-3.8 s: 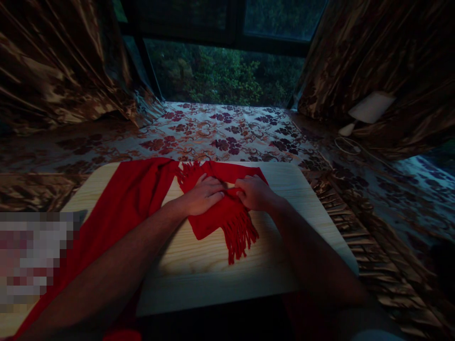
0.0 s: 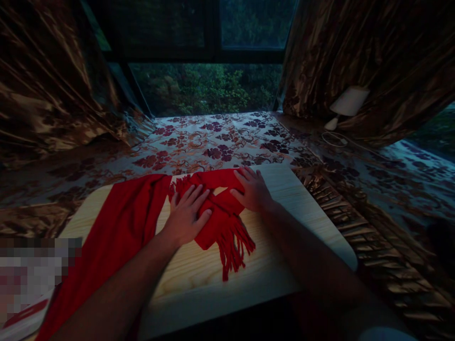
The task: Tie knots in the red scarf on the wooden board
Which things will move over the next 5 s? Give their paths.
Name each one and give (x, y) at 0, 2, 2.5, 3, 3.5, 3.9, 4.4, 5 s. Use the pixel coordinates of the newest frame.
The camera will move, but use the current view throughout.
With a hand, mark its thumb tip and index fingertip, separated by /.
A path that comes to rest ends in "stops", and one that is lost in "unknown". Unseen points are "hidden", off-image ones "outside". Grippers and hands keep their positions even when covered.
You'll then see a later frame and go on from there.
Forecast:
left hand: (209, 209)/(210, 191) (206, 204)/(206, 190) (206, 204)/(206, 190) (212, 218)/(218, 199) (214, 219)/(220, 200) (176, 189)/(171, 196) (191, 184)/(195, 182) (191, 188)/(191, 182)

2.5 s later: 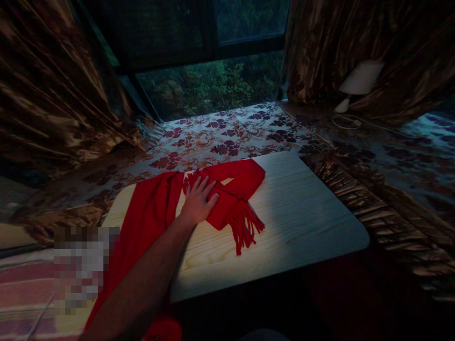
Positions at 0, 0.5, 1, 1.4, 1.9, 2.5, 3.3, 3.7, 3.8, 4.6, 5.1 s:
left hand: (217, 193)/(216, 181) (223, 205)/(227, 188) (225, 205)/(229, 189) (189, 182)/(185, 189) (202, 176)/(205, 175) (202, 180)/(202, 175) (190, 171)/(187, 165) (191, 177)/(192, 176) (193, 180)/(194, 179) (190, 175)/(191, 171) (163, 170)/(167, 171)

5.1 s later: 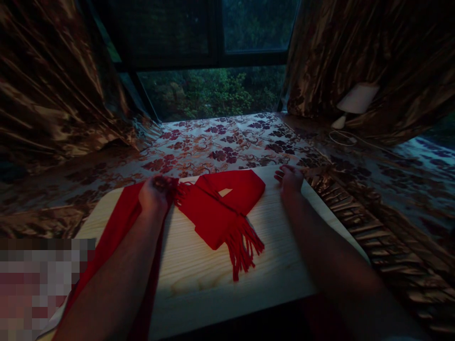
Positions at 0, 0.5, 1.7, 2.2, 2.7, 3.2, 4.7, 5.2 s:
red fringed scarf: (222, 207) (223, 208) (225, 217) (223, 220) (223, 216) (227, 217) (228, 199) (220, 185)
left hand: (155, 176)/(159, 178) (191, 191)/(195, 182) (215, 199)/(213, 199) (216, 210)/(215, 211) (213, 206)/(222, 197) (220, 215)/(215, 216) (194, 182)/(191, 185) (168, 182)/(158, 182)
right hand: (282, 167)/(285, 166) (277, 170)/(278, 168) (245, 220)/(246, 233) (235, 230)/(216, 211) (242, 227)/(236, 229) (239, 215)/(235, 214) (254, 224)/(255, 225) (278, 175)/(277, 174)

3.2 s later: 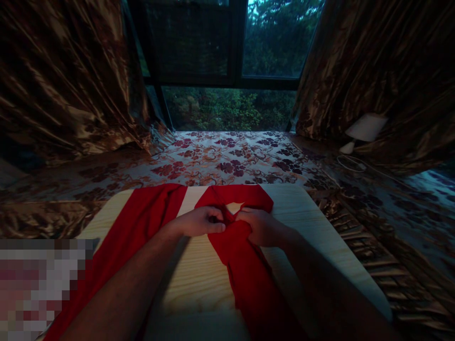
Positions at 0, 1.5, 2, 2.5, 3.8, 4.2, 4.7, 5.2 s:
red fringed scarf: (233, 232) (235, 213) (229, 198) (229, 213) (231, 243) (237, 240) (240, 225) (238, 213)
left hand: (227, 229)/(220, 230) (203, 192)/(199, 195) (179, 190)/(169, 188) (215, 223)/(221, 224) (200, 278)/(238, 269) (203, 281)/(225, 284) unknown
right hand: (246, 232)/(241, 230) (260, 243)/(261, 245) (286, 195)/(285, 193) (273, 185)/(275, 180) (242, 209)/(237, 201) (272, 191)/(269, 185) (289, 184)/(295, 174) (283, 190)/(284, 184)

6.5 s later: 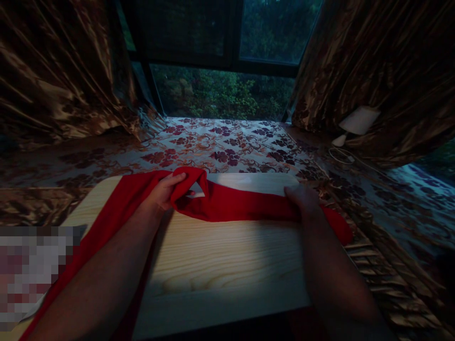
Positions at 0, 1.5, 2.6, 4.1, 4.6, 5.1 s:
red fringed scarf: (235, 205) (223, 210) (230, 211) (178, 223) (177, 218) (190, 222)
left hand: (189, 177)/(192, 174) (179, 212)/(189, 215) (188, 202)/(204, 198) unknown

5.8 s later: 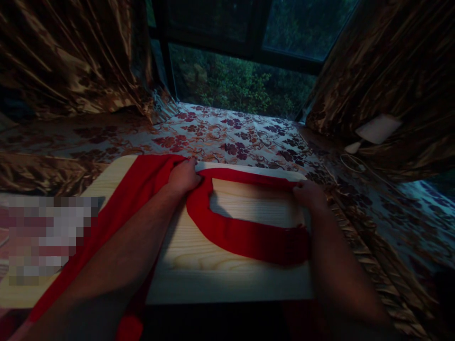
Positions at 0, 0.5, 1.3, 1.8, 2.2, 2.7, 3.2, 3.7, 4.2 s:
red fringed scarf: (200, 197) (207, 191) (212, 190) (217, 190) (219, 190) (225, 188) (219, 192) stops
left hand: (199, 177)/(197, 165) (196, 173)/(196, 165) (199, 174)/(200, 162) (201, 172)/(199, 161) (202, 176)/(200, 164) (197, 173)/(201, 165) (193, 171)/(197, 162) (191, 173)/(196, 164) (207, 176)/(208, 168)
right hand: (296, 190)/(294, 191) (260, 202)/(258, 199) (259, 192)/(257, 188) (274, 181)/(271, 180) (285, 182)/(281, 180) (281, 185)/(280, 182) (251, 221)/(251, 212) (279, 184)/(279, 184) (294, 184)/(296, 180)

